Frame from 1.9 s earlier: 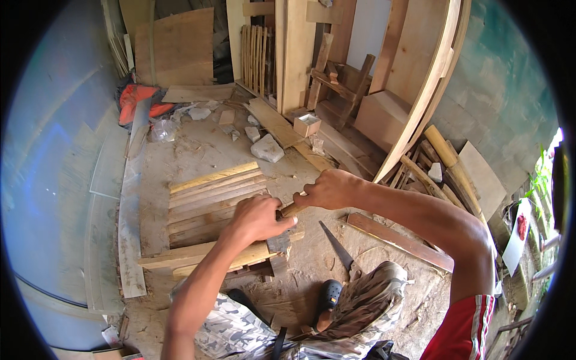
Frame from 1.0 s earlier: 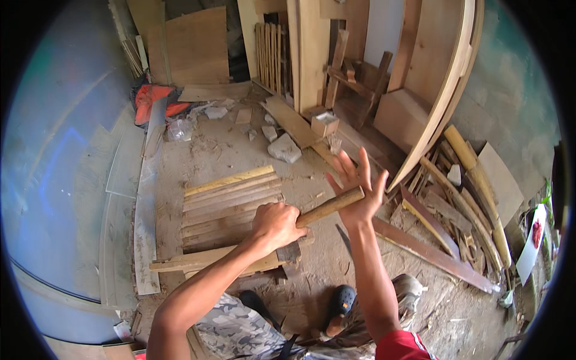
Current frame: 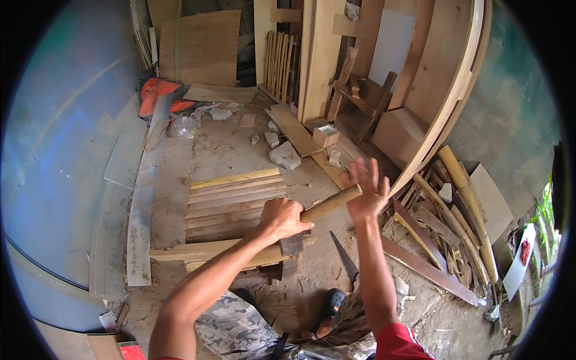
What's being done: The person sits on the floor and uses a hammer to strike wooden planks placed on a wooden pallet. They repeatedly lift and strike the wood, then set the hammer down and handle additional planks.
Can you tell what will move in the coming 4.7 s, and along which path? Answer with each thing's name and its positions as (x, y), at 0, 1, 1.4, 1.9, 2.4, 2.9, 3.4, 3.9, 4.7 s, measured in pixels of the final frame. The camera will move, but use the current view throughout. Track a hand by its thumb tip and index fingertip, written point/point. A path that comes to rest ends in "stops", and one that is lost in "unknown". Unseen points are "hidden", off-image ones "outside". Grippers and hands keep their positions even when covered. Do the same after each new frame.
claw hammer with wooden handle: (322, 208) (319, 210) (305, 203) (304, 204) (280, 204) (282, 201) (267, 206) (231, 226) (262, 258)
small dark wooden block: (292, 245) (292, 245) (292, 245) (292, 245) (292, 245) (292, 245) (292, 245) (292, 232) (293, 217)
left hand: (313, 228)/(297, 221) (311, 230)/(295, 223) (306, 226)/(294, 221) (303, 225)/(289, 223) (294, 224)/(283, 224) (290, 222)/(281, 224) (283, 223)/(275, 222) (257, 227)/(253, 224) (283, 266)/(280, 268)
right hand: (390, 177)/(375, 159) (408, 167)/(396, 148) (379, 153)/(361, 133) (406, 143)/(382, 118) (362, 128)/(343, 111) (316, 131)/(298, 119) (309, 126)/(294, 111) (251, 209)/(242, 188) (324, 263)/(321, 258)

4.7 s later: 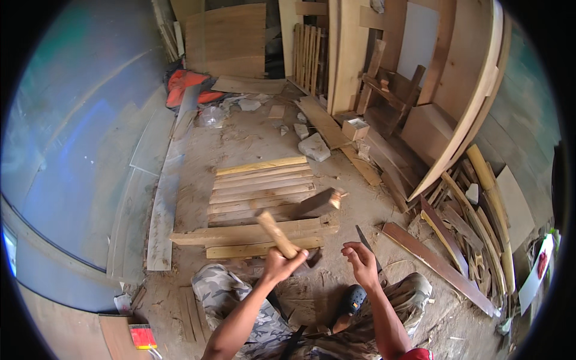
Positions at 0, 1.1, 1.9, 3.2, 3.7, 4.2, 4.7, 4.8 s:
claw hammer with wooden handle: (284, 243) (366, 270) (361, 272) (360, 276) (354, 262) (348, 268) (342, 280) (341, 281)
long notched wooden plank: (248, 234) (258, 231) (259, 228) (255, 230) (268, 239) (271, 219) (283, 217) (282, 218)
small dark wooden block: (319, 203) (342, 244) stops
left hand: (306, 253)/(302, 254) (326, 228)/(324, 216) (316, 206)/(311, 209) (318, 227)/(303, 210) (279, 243)/(286, 233) (277, 236)/(286, 235) (265, 219)/(246, 202) (267, 212)/(242, 205)
right hand: (348, 251)/(345, 247) (359, 263)/(360, 267) (355, 268)/(357, 268) (353, 271)/(354, 269) (350, 257)/(351, 255) (342, 263)/(342, 265) (334, 276)/(340, 280) (333, 276)/(339, 280)

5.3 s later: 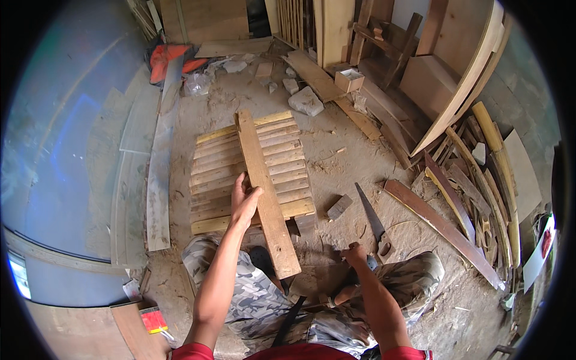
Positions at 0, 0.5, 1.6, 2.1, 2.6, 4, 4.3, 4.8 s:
claw hammer with wooden handle: (351, 250) (350, 253) (345, 207) (307, 179) (290, 170) (362, 282) (359, 289) (358, 290)
long notched wooden plank: (265, 193) (265, 199) (284, 190) (298, 193) (297, 195) (290, 199) stops
left hand: (262, 187)/(245, 171) (263, 189)/(263, 172) (288, 195)/(269, 183) (283, 151)/(262, 134) (283, 151)/(264, 133) (320, 273)/(320, 275) (315, 285)/(316, 291) (279, 243)/(267, 237)
right hand: (341, 250)/(348, 248) (343, 254)/(347, 249) (377, 149)/(366, 159) (277, 127)/(294, 135) (258, 114)/(274, 125) (430, 263)/(419, 267) (423, 279)/(411, 282) (399, 283)/(391, 285)

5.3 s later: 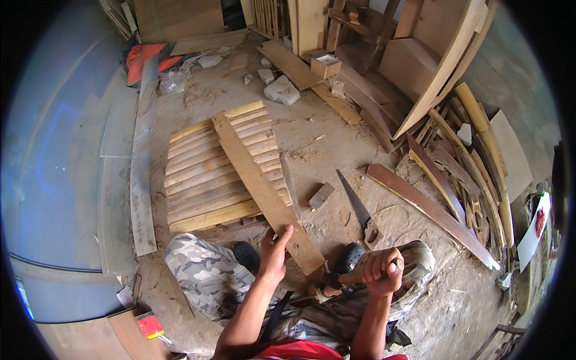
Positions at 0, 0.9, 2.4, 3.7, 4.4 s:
claw hammer with wooden handle: (349, 280) (317, 283) (326, 266) (346, 259) (343, 243)
long notched wooden plank: (265, 192) (234, 203) (238, 194) (250, 188) (246, 183)
short pale wood offcut: hidden hidden hidden (192, 161) (165, 182)
left hand: (290, 227)/(286, 224) (230, 238)/(272, 231) (209, 165)/(204, 169) (175, 149)/(171, 147) (146, 173)/(141, 172)
right hand: (392, 266)/(385, 268) (293, 292)/(301, 270) (306, 273)/(319, 254) (323, 263)/(331, 245) (322, 246)/(330, 232)

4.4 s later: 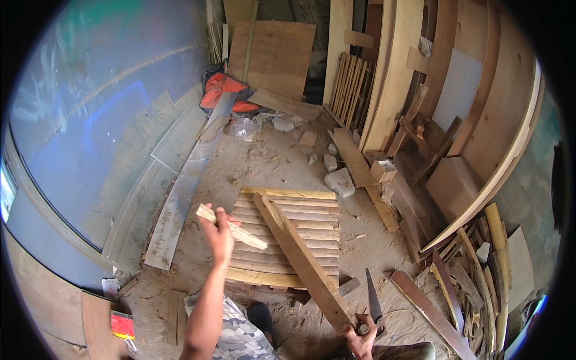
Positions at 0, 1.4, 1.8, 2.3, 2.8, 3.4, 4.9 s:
claw hammer with wooden handle: (362, 329) (342, 347) (346, 342) (334, 335) (328, 332) (330, 322) hidden
long notched wooden plank: (302, 259) (300, 259) (304, 259) (302, 241) (302, 241) (301, 245) (320, 240)
short pale wood offcut: (233, 229) (183, 263) stops
left hand: (216, 211)/(208, 206) (298, 292)/(302, 284) (274, 281)/(316, 274) (313, 262)/(297, 253) (316, 280)/(284, 247) (293, 309)/(279, 297) (309, 274)/(318, 273)
right hand: (345, 328)/(354, 319) (324, 345)/(324, 335) (331, 337)/(331, 332) (322, 330)/(323, 327) (321, 327)/(325, 326) (328, 324)/(337, 322) (337, 276)/(332, 275)

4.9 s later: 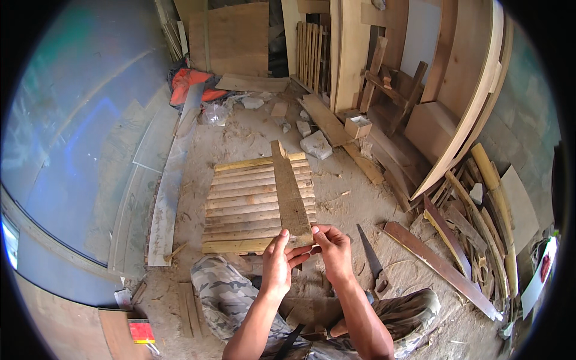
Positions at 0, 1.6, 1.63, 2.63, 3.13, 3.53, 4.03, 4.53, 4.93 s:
long notched wooden plank: (290, 196) (280, 206) (280, 206) (291, 205) (292, 205) (290, 206) (292, 211) stops
left hand: (283, 231)/(296, 230) (268, 256)/(291, 253) (269, 256)/(291, 254) (291, 259)/(296, 261) (295, 260)/(300, 262) (302, 264)/(298, 265) (325, 278)/(328, 281) (315, 272)/(323, 280) (326, 277)/(332, 281)
right hand: (314, 229)/(310, 230) (302, 252)/(300, 242) (301, 252)/(299, 242) (334, 247)/(336, 243) (320, 259)/(317, 255) (313, 266)/(313, 263) (343, 282)/(348, 292) (406, 301)/(406, 298) (388, 301)/(395, 293)

